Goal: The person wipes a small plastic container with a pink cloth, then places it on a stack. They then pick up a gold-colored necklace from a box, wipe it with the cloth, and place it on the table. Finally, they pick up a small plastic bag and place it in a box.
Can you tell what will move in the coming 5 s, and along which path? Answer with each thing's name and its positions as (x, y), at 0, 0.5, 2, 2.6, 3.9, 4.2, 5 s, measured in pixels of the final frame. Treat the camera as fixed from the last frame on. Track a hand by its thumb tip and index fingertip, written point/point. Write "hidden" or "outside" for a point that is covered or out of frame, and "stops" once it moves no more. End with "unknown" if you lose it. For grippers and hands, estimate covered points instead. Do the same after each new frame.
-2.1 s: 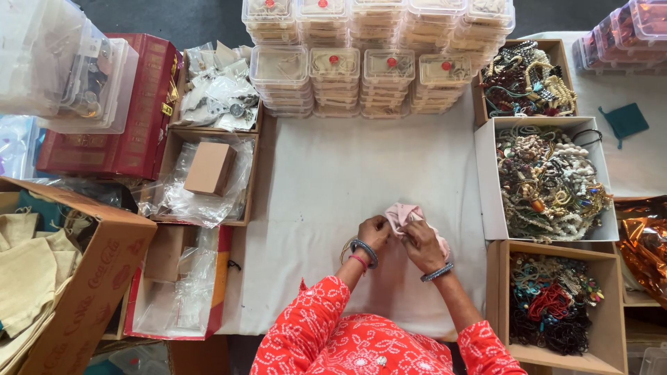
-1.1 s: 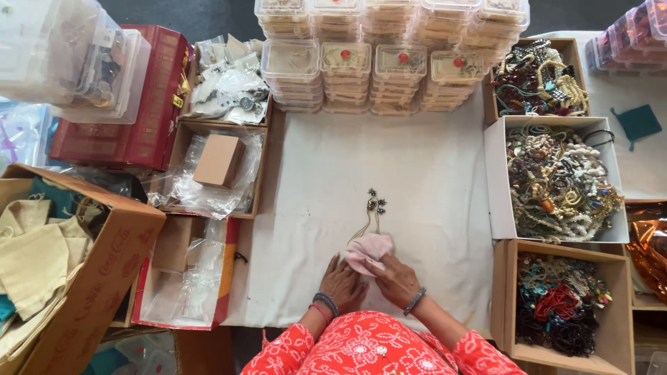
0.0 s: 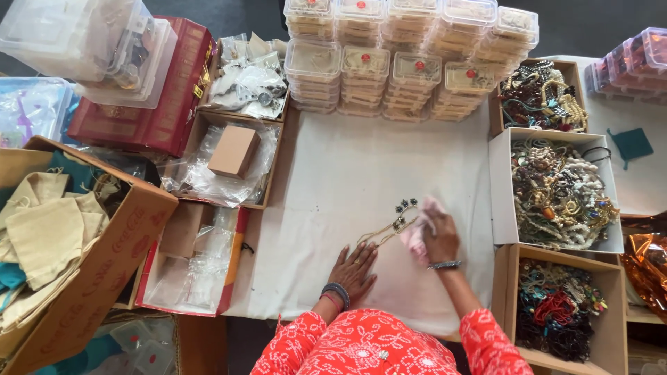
pink cloth: (421, 231) (383, 252) (415, 259) (385, 250) (456, 259) (491, 291) (491, 291)
gold necklace with dark flowers: (390, 224) (400, 217) (393, 224) (405, 217) (395, 225) (409, 223) (401, 219)
left hand: (374, 276)/(374, 249) (372, 280)/(366, 267) (373, 278)/(375, 253) (372, 281)/(360, 279) (373, 257)/(377, 250) (396, 246)/(394, 244) (369, 210)/(372, 213)
right hand: (427, 224)/(425, 212) (396, 234)/(391, 221) (420, 247)/(405, 231) (387, 241)/(378, 224) (453, 251)/(448, 236) (415, 258)/(423, 234) (436, 211)/(432, 209)

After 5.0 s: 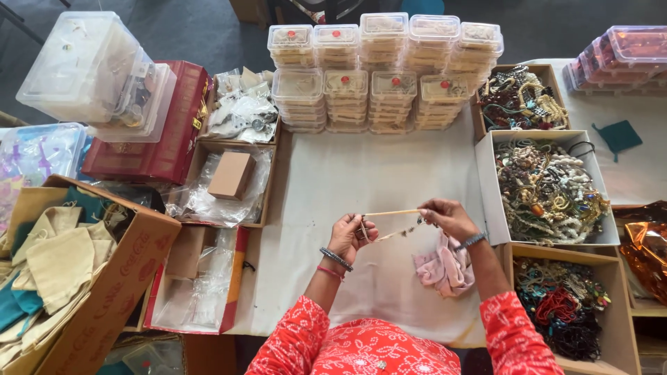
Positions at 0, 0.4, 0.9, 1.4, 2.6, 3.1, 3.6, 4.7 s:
pink cloth: (444, 268) (444, 268) (372, 241) (366, 237) (371, 254) (367, 255) (359, 247) (478, 264)
gold necklace with dark flowers: (391, 223) (377, 228) (380, 227) (384, 224) (381, 227) (380, 226) (388, 223) (380, 227)
left hand: (358, 215)/(361, 218) (330, 241)/(327, 234) (356, 268)/(349, 241) (357, 268)/(349, 241) (356, 270)/(348, 241) (356, 270)/(348, 241) (356, 271)/(348, 246) (380, 224)/(380, 223)
right hand: (422, 211)/(419, 211) (428, 237)/(439, 217) (365, 254)/(363, 239) (363, 240)/(356, 225) (372, 267)/(373, 245) (381, 253)/(378, 235) (374, 235)/(370, 221) (388, 235)/(383, 210)

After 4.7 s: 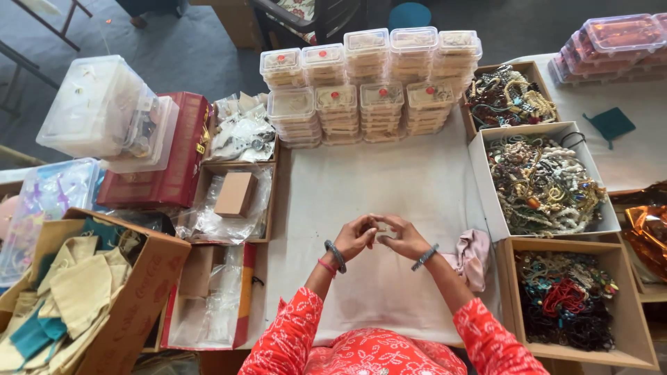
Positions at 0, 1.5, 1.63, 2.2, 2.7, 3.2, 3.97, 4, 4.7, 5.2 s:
pink cloth: (470, 257) (450, 245) (448, 246) (387, 252) (375, 268) (344, 253) (345, 246) (344, 246) (457, 250) (458, 254)
gold necklace with dark flowers: (375, 230) (367, 238) (367, 237) (363, 237) (364, 237) (367, 232) (367, 230) (367, 230) (371, 246) (358, 253)
left hand: (374, 228)/(374, 227) (371, 297)/(375, 265) (370, 299)/(374, 268) (367, 303)/(371, 273) (361, 303)/(367, 276) (358, 303)/(365, 279) (358, 301)/(363, 277) (358, 301)/(363, 277) (344, 283)/(351, 269) (336, 257)/(336, 250)
right hand: (382, 238)/(376, 214) (438, 254)/(455, 230) (446, 253)/(448, 239) (393, 261)/(386, 245) (382, 275)/(375, 261) (346, 257)/(338, 249) (350, 256)/(340, 243) (350, 252)/(339, 238) (431, 258)/(434, 247) (355, 233)/(350, 226)

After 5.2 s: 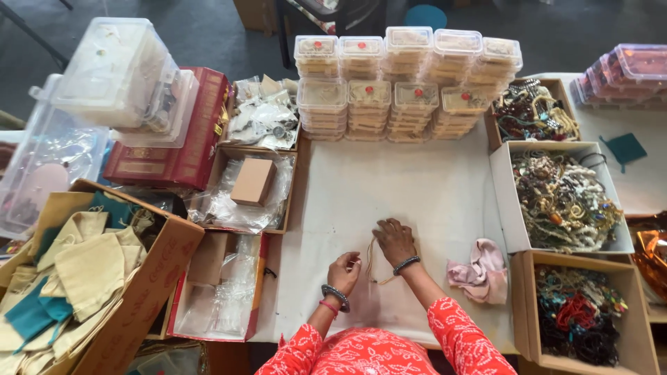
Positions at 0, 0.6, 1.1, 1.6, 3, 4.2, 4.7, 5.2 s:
gold necklace with dark flowers: (381, 258) (394, 247) (419, 236) (410, 241) (413, 229) (408, 224) (408, 229) (414, 243)
left hand: (359, 261)/(358, 253) (396, 254)/(389, 227) (396, 239)/(397, 244) (408, 228)/(415, 243) (395, 214)/(405, 213) (394, 212)/(402, 205) (399, 219)/(408, 217) (412, 236)/(411, 244)
right hand: (379, 238)/(374, 230) (400, 240)/(400, 239) (449, 228)/(443, 223) (425, 250)/(422, 236) (427, 236)/(428, 232) (416, 234)/(414, 227) (420, 234)/(414, 225) (417, 233)/(413, 212)

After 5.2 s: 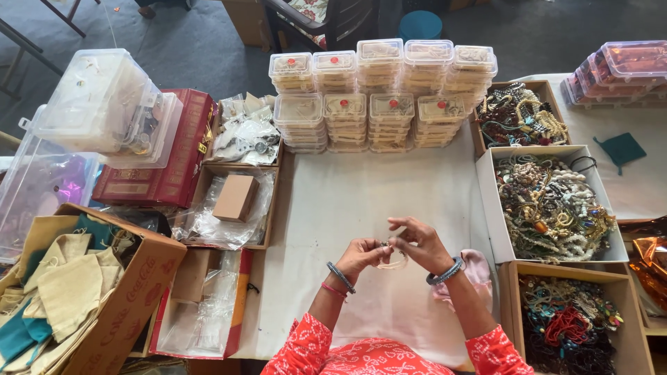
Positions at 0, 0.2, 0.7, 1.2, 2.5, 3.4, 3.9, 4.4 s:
gold necklace with dark flowers: (390, 254) (384, 242) (379, 240) (376, 240) (391, 253) (387, 261) stops
left hand: (388, 248)/(388, 255) (381, 241)/(388, 246) (369, 229)/(376, 231) (372, 235)/(378, 234) (389, 254)/(393, 251) (386, 265)/(386, 262) (381, 263)/(377, 254) (379, 266)/(372, 241)
right hand: (392, 245)/(388, 223) (410, 231)/(403, 221) (389, 251)/(383, 241) (390, 255)/(388, 250) (396, 254)/(393, 237) (390, 262)/(388, 250) (386, 269)/(384, 262) (383, 269)/(380, 263)

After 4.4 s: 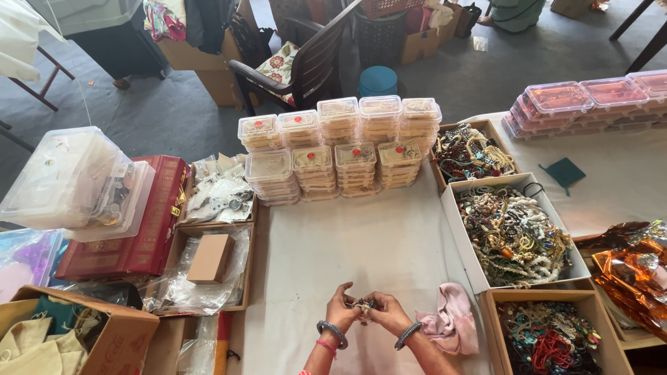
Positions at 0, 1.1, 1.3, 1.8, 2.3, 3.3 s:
gold necklace with dark flowers: (364, 305) (367, 309) (362, 297) (356, 286) stops
left hand: (360, 308)/(351, 283) (360, 314)/(350, 286) (359, 298)/(345, 277) (354, 288)/(340, 273) (343, 295)/(347, 284) (346, 306)/(347, 283)
right hand: (365, 310)/(361, 304) (369, 310)/(369, 309) (366, 297)/(368, 293) (359, 287)/(361, 279) (368, 290)/(362, 282) (372, 301)/(361, 287)

